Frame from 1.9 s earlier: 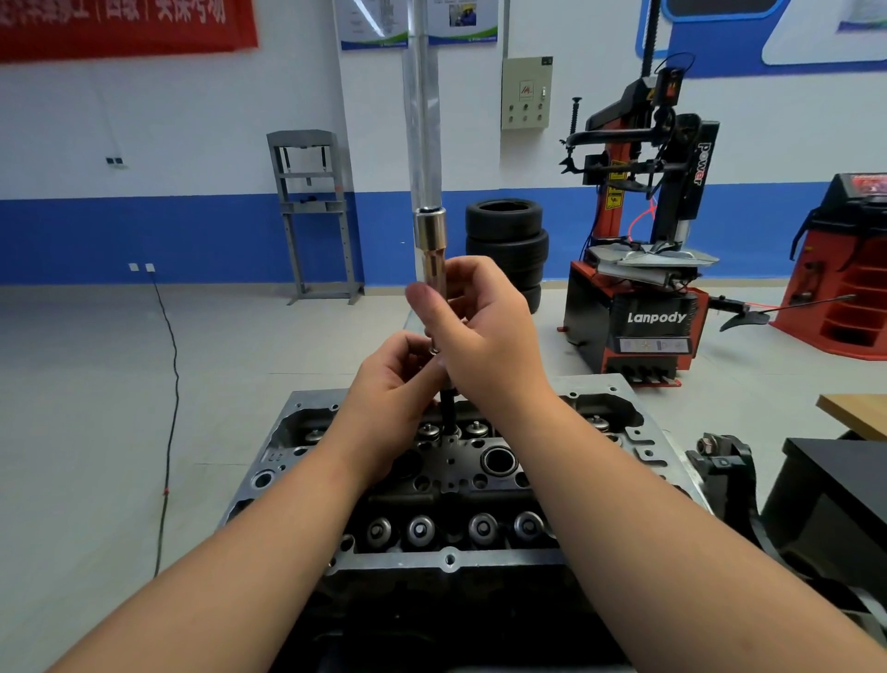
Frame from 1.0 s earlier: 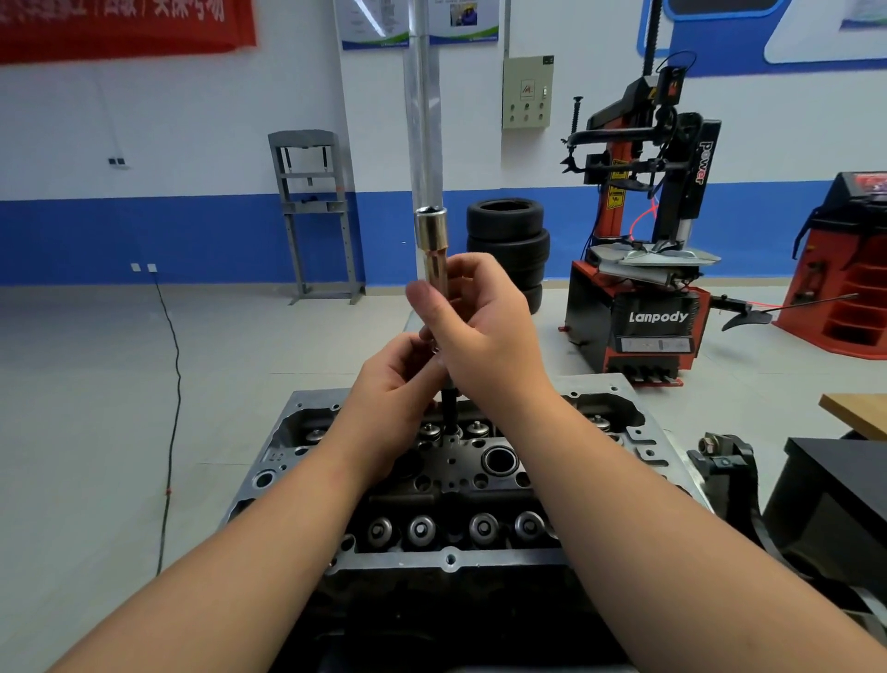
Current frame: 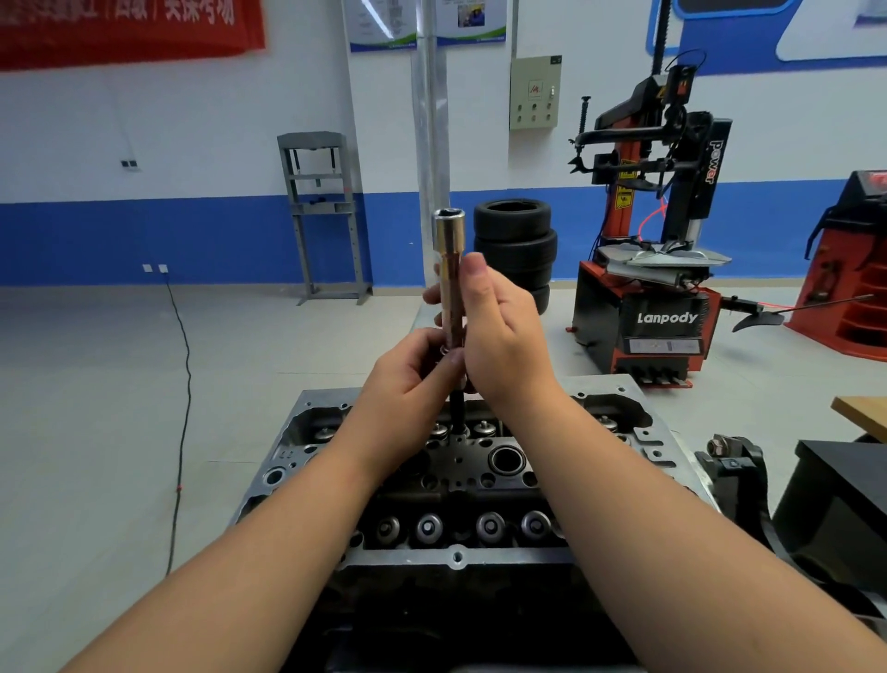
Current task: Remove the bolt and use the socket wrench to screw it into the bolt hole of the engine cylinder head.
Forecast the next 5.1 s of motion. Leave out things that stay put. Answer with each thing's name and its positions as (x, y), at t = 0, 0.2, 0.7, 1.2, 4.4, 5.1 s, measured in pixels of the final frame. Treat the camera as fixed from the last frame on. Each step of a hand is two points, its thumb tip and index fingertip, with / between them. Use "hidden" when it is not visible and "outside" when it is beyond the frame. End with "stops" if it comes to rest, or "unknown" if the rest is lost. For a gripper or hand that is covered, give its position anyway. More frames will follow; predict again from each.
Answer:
chrome socket wrench extension with bit: (453, 318) (443, 310) (280, 357) (249, 418) hidden (344, 325)
left hand: (461, 346)/(471, 345) (466, 332)/(463, 327) (311, 344)/(317, 352) (272, 393)/(280, 398) unknown
right hand: (472, 257)/(435, 301) (489, 252)/(447, 287) (447, 398)/(451, 399) (453, 404)/(460, 407) unknown

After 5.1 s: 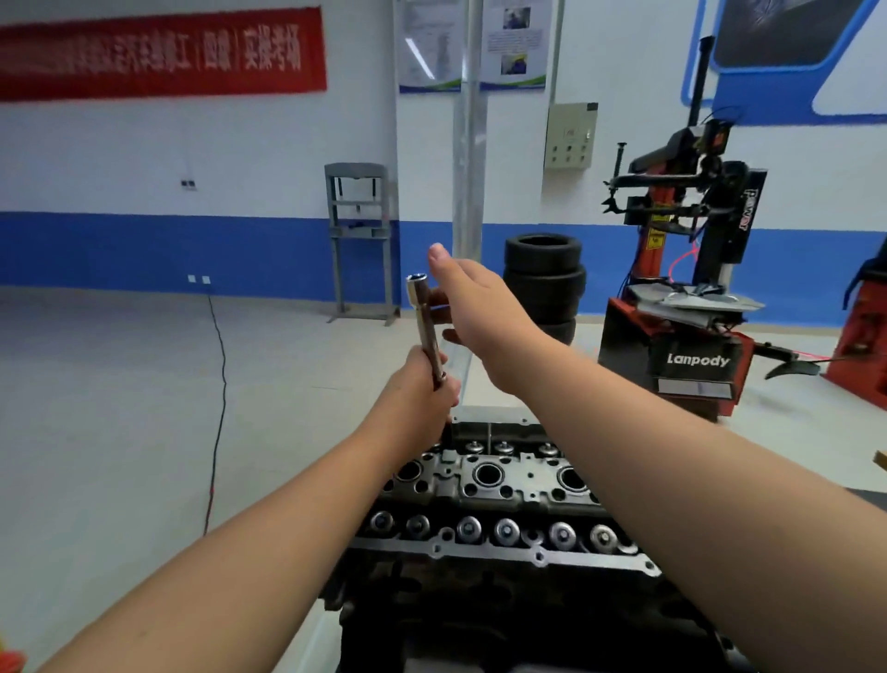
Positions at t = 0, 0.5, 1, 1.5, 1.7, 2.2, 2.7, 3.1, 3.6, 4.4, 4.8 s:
chrome socket wrench extension with bit: (431, 350) (441, 363) (436, 344) (440, 364) (439, 366) (434, 366) (438, 366) (439, 369) (436, 371) (449, 360) (448, 361)
left hand: (449, 375)/(448, 363) (459, 384)/(454, 391) (440, 383)/(451, 397) (445, 395)/(454, 408) (445, 399)/(450, 404) (439, 392)/(443, 402) (445, 395)/(447, 404) (441, 395)/(452, 402) (447, 390)/(462, 394) (448, 397)/(458, 386) (449, 387)/(458, 384)
right hand: (429, 243)/(420, 277) (426, 300)/(423, 317) (419, 263)/(423, 285) (413, 285)/(417, 314) (412, 284)/(419, 314) (398, 287)/(412, 318) (406, 287)/(421, 315) (403, 291)/(417, 321) (412, 293)/(424, 323) (434, 311)/(437, 312) (426, 336)/(436, 341)

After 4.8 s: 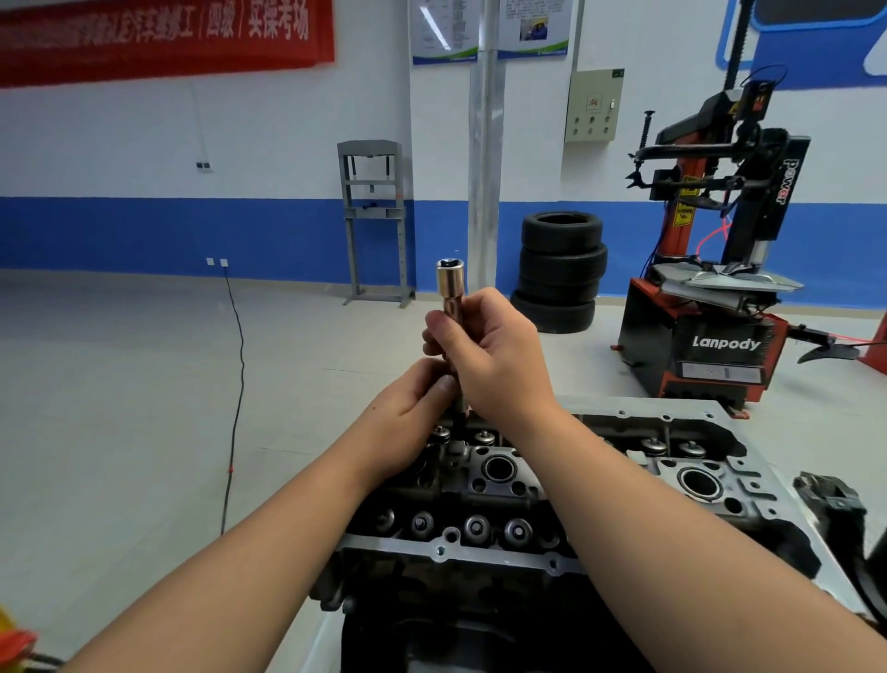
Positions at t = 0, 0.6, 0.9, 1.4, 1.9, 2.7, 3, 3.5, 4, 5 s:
right hand: (429, 316)/(441, 321) (425, 324)/(450, 329) (428, 324)/(428, 324) (426, 325)/(453, 322) (419, 334)/(423, 320) (431, 329)/(437, 331) (430, 324)/(430, 325) (439, 323)/(432, 314) (443, 322)/(439, 321) (425, 326)/(450, 330)

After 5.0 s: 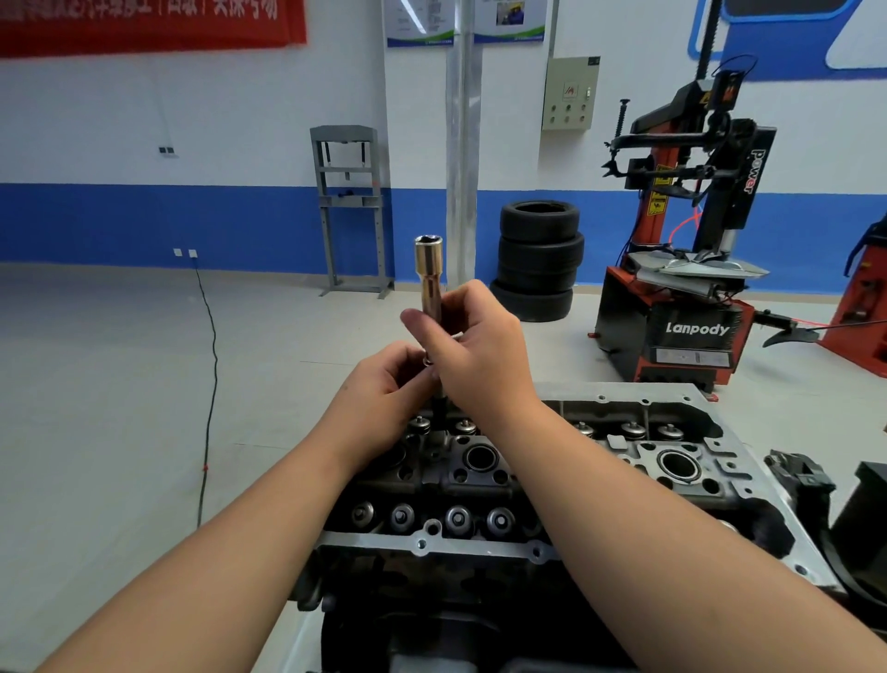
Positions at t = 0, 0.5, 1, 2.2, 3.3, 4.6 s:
left hand: (446, 356)/(443, 362) (439, 364)/(442, 352) (443, 354)/(453, 348) (449, 363)/(453, 330) (448, 373)/(444, 351) (445, 360)/(455, 352)
right hand: (402, 313)/(428, 316) (398, 316)/(414, 300) (400, 317)/(409, 307) (391, 323)/(413, 307) (398, 314)/(415, 308) (411, 305)/(408, 304)

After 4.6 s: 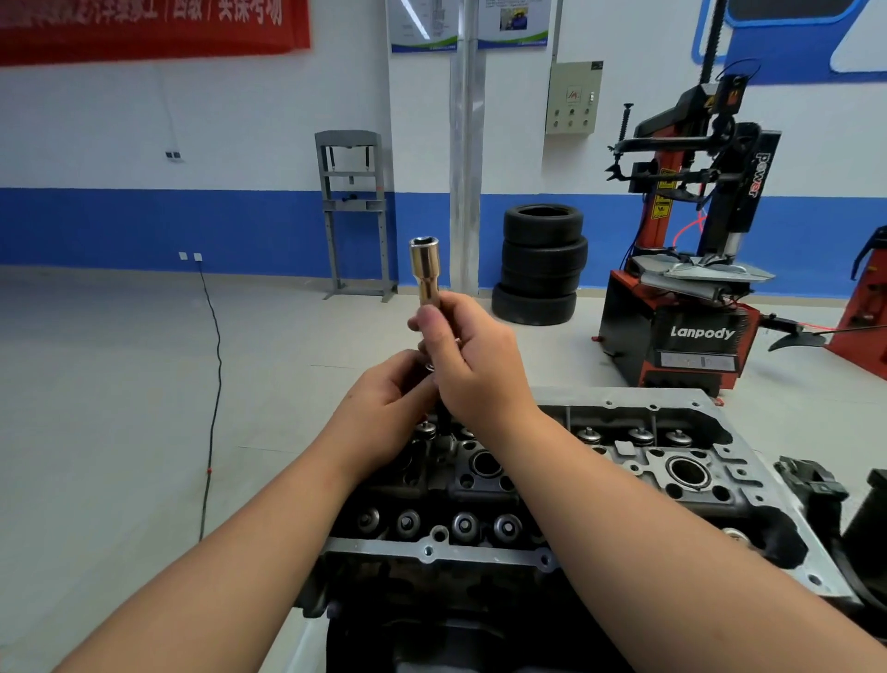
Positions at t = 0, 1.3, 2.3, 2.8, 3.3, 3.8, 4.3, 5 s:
left hand: (452, 364)/(462, 356) (440, 355)/(458, 349) (442, 359)/(461, 366) (436, 356)/(463, 360) (436, 355)/(460, 359) (437, 356)/(450, 352) (442, 355)/(454, 353) (442, 362)/(455, 365)

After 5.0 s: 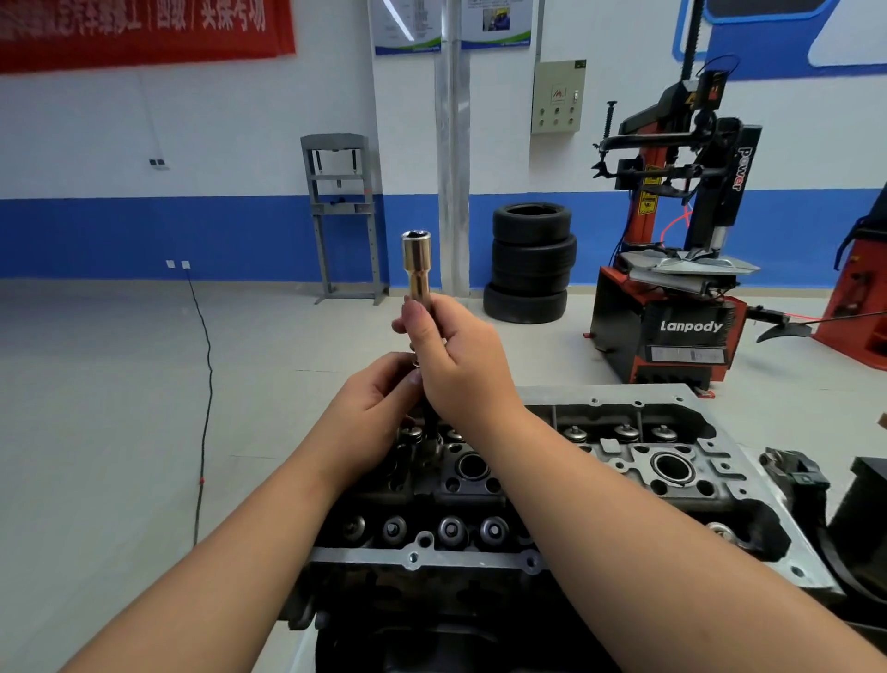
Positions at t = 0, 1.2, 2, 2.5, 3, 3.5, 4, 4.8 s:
right hand: (404, 303)/(395, 315) (395, 308)/(415, 306) (406, 304)/(405, 307) (405, 302)/(406, 313) (403, 300)/(401, 309) (401, 306)/(405, 311) (398, 305)/(400, 312) (402, 297)/(402, 301)

